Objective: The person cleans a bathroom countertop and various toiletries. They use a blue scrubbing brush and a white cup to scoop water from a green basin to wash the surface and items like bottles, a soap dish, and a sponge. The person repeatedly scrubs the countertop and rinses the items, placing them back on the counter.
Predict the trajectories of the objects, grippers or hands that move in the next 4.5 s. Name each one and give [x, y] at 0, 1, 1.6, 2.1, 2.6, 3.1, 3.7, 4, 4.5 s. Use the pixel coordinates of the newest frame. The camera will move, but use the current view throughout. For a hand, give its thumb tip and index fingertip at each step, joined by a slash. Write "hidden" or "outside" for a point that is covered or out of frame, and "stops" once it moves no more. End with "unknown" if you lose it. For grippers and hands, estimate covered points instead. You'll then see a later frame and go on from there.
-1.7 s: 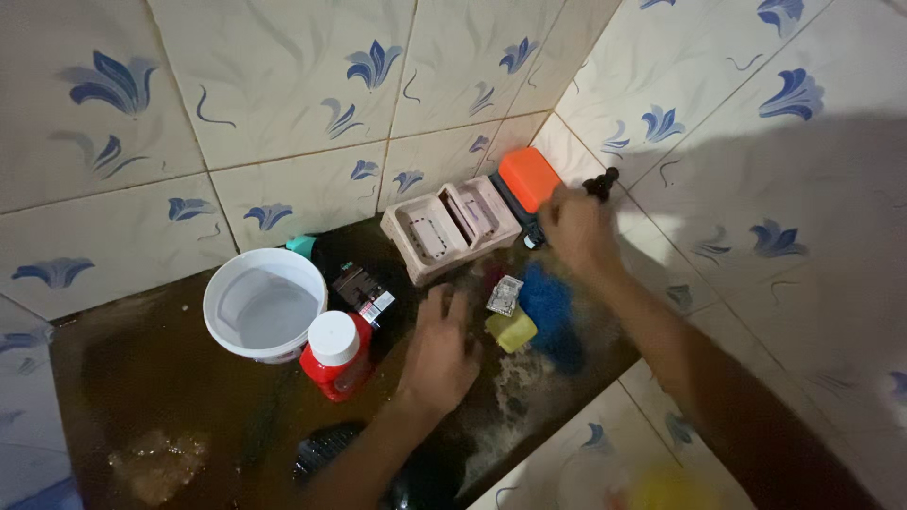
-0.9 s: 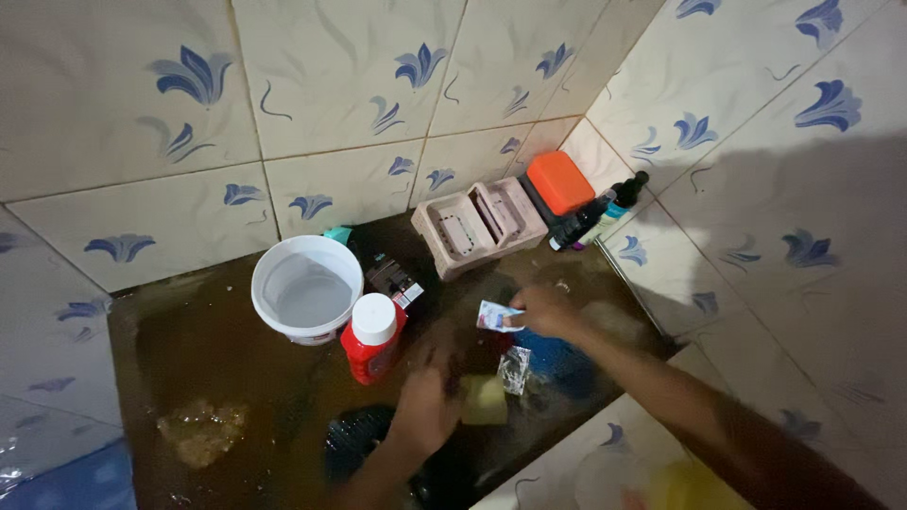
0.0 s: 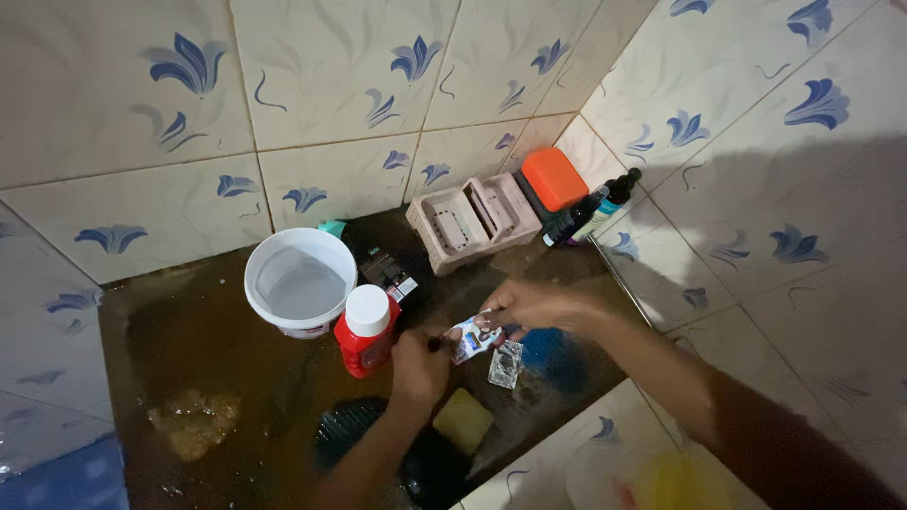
black bottle with teal cap: [377, 268] [377, 268] [377, 268] [377, 268] [377, 268] [377, 268] [397, 263] [410, 260] [438, 253]
white and blue printed sachet: [475, 337] [447, 351] [468, 359] [437, 379] [328, 399] [154, 439] [138, 436] stops
silver foil sachet: [506, 364] [506, 364] hidden hidden [367, 395] hidden hidden hidden hidden
crumpled pink wrapper: hidden [496, 325] [484, 317] hidden hidden hidden [89, 466] stops
left hand: [455, 334]/[449, 334] [434, 363]/[428, 335] [453, 371]/[449, 364] [426, 383]/[419, 364] [360, 380]/[355, 372] [216, 399]/[194, 387] [366, 381]/[315, 316] [385, 356]/[335, 296] [427, 296]/[369, 231]
right hand: [480, 323]/[482, 333] [503, 358]/[498, 330] [489, 315]/[484, 315] [465, 371]/[469, 365] [364, 375]/[366, 362] [267, 413]/[270, 385] [411, 299]/[419, 261] [395, 291]/[419, 261] [434, 288]/[464, 261]

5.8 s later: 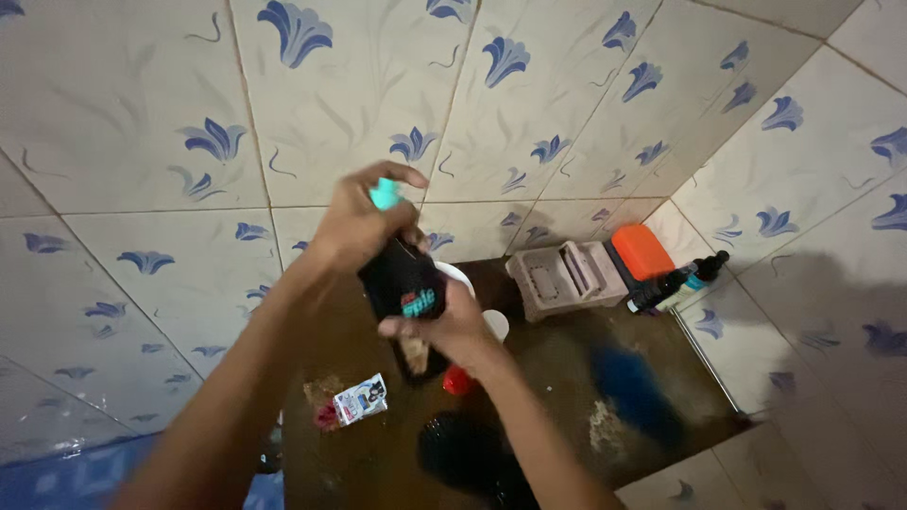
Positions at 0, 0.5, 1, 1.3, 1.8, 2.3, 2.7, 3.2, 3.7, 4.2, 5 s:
white plastic cup: [455, 280] [455, 280] [445, 285] [458, 204] [459, 204] [185, 178] outside hidden outside outside outside
black bottle with teal cap: [404, 288] [357, 285] [375, 296] [389, 302] [409, 308] [463, 305] stops
left hand: [413, 221]/[424, 192] [347, 205]/[349, 175] [389, 249]/[386, 229] [399, 259]/[391, 241] [426, 277]/[397, 240] [187, 245]/[165, 216] outside outside outside outside outside
right hand: [392, 330]/[404, 289] [377, 275]/[367, 268] [477, 288]/[480, 268] [502, 205]/[508, 187] [505, 200]/[506, 172] [296, 157]/[276, 117] outside outside outside outside outside

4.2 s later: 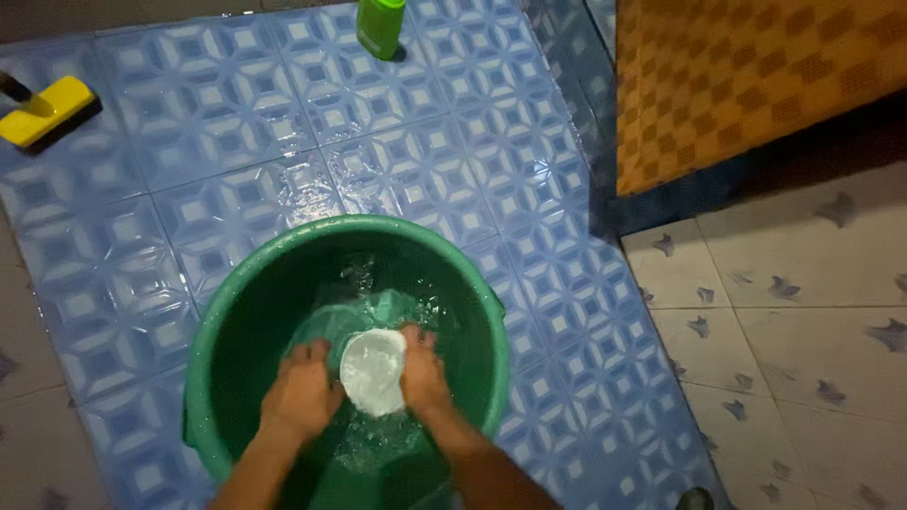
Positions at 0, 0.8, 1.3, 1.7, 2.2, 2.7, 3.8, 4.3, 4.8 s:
white plastic cup: [376, 370] outside outside outside outside outside outside outside outside
left hand: [339, 388]/[324, 346] [441, 433]/[450, 432] [647, 486]/[629, 484] outside outside outside outside outside outside
right hand: [411, 365]/[399, 335] outside/[595, 500] outside outside outside outside outside outside outside

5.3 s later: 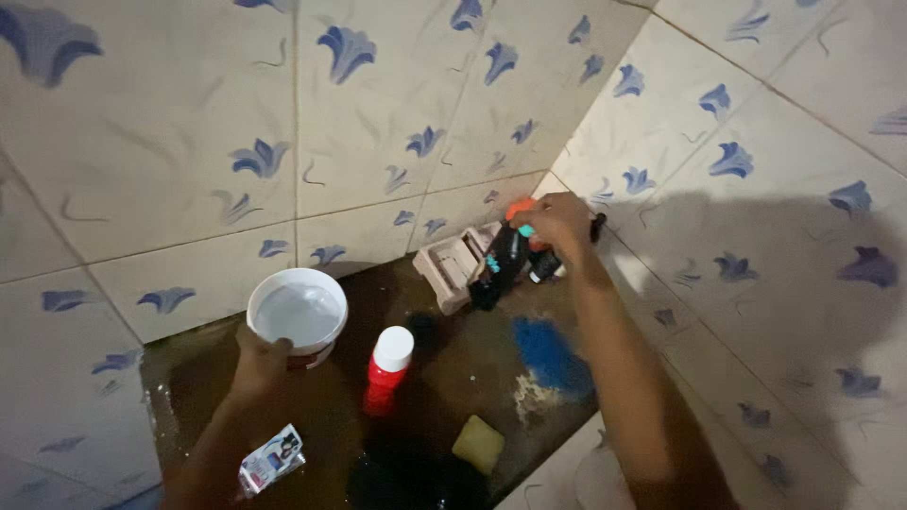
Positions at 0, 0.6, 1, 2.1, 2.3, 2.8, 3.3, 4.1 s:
white plastic cup: [298, 316] [359, 296] [361, 299] [351, 296] [355, 295] [348, 293] [348, 260] [281, 333]
red bottle with white cap: [387, 371] [387, 371] [387, 371] [387, 371] [387, 371] [400, 364] [391, 350] [375, 344]
black bottle with teal cap: [500, 266] [564, 278] [577, 280] [603, 293] stops
left hand: [291, 340]/[280, 311] [349, 318]/[325, 294] [351, 320]/[338, 296] [339, 319]/[333, 295] [338, 320]/[332, 306] [323, 297]/[299, 273] [353, 240]/[347, 218] [270, 352]/[235, 339]
right hand: [516, 224]/[530, 223] [574, 259]/[588, 254] [588, 256]/[600, 250] [530, 226]/[541, 207] [419, 295]/[420, 270] [415, 361]/[397, 328] [379, 324]/[382, 293] [370, 305]/[389, 291]

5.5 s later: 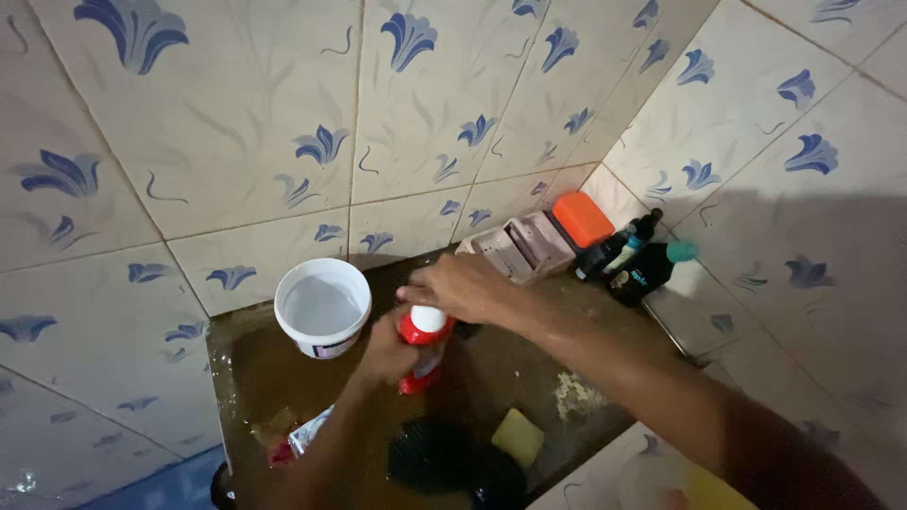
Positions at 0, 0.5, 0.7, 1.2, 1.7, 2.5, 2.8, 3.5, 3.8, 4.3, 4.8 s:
white plastic cup: [323, 306] [323, 306] [323, 306] [323, 306] [323, 306] [354, 272] [362, 230] [383, 229] [353, 222] [379, 285] [366, 291]
red bottle with white cap: [422, 347] [414, 356] [409, 353] [408, 353] [408, 350] [390, 364] [421, 358] [431, 352] [430, 338] [436, 349] [457, 295]
left hand: [435, 350]/[436, 322] [432, 337]/[424, 309] [431, 343]/[421, 320] [427, 349]/[421, 337] [426, 345]/[426, 320] [396, 341]/[369, 315] [430, 331]/[416, 299] [441, 295]/[435, 275] [447, 304]/[437, 288] [449, 342]/[437, 304] [466, 298]/[443, 273]
right hand: [408, 310]/[419, 297] [394, 309]/[398, 294] [390, 321]/[396, 300] [405, 333]/[400, 309] [396, 332]/[398, 298] [388, 276]/[385, 248] [419, 231]/[415, 224] [388, 240]/[380, 236] [403, 240]/[403, 231] [411, 266]/[424, 264] [463, 288]/[455, 248]

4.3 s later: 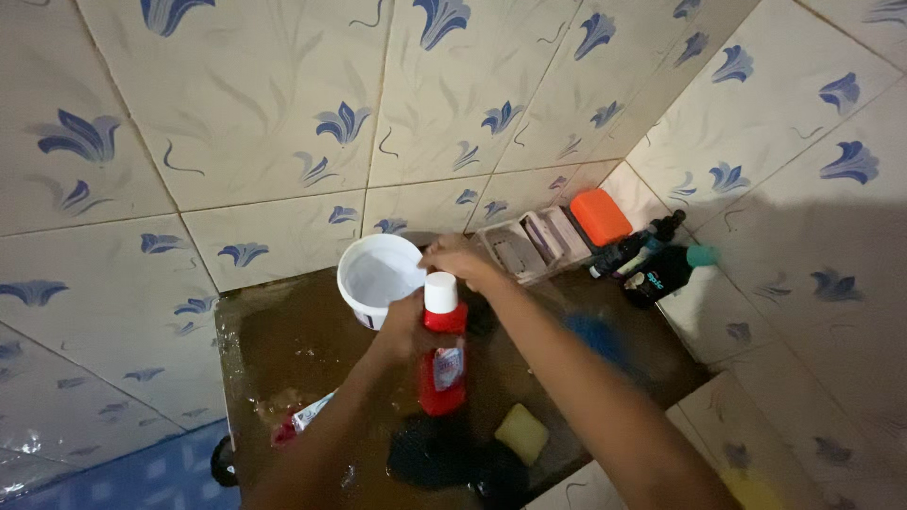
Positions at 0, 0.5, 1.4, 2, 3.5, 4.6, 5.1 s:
red bottle with white cap: [442, 350] [482, 292] [667, 270] [664, 275] [788, 264] stops
clear jar with yellow lid: [696, 501] [696, 501] [696, 501] [696, 501] [659, 483] [536, 312] [628, 310]
left hand: [457, 343]/[445, 302] [478, 297]/[454, 269] [516, 340]/[514, 326] [508, 342]/[509, 328] [508, 363]/[510, 345] [474, 292]/[492, 288] [555, 347]/[518, 331]
right hand: [418, 260]/[431, 259] [478, 286]/[470, 243] [651, 260]/[690, 235] [637, 278]/[661, 240] outside/[644, 438] [632, 310]/[597, 261] [647, 300]/[669, 257]

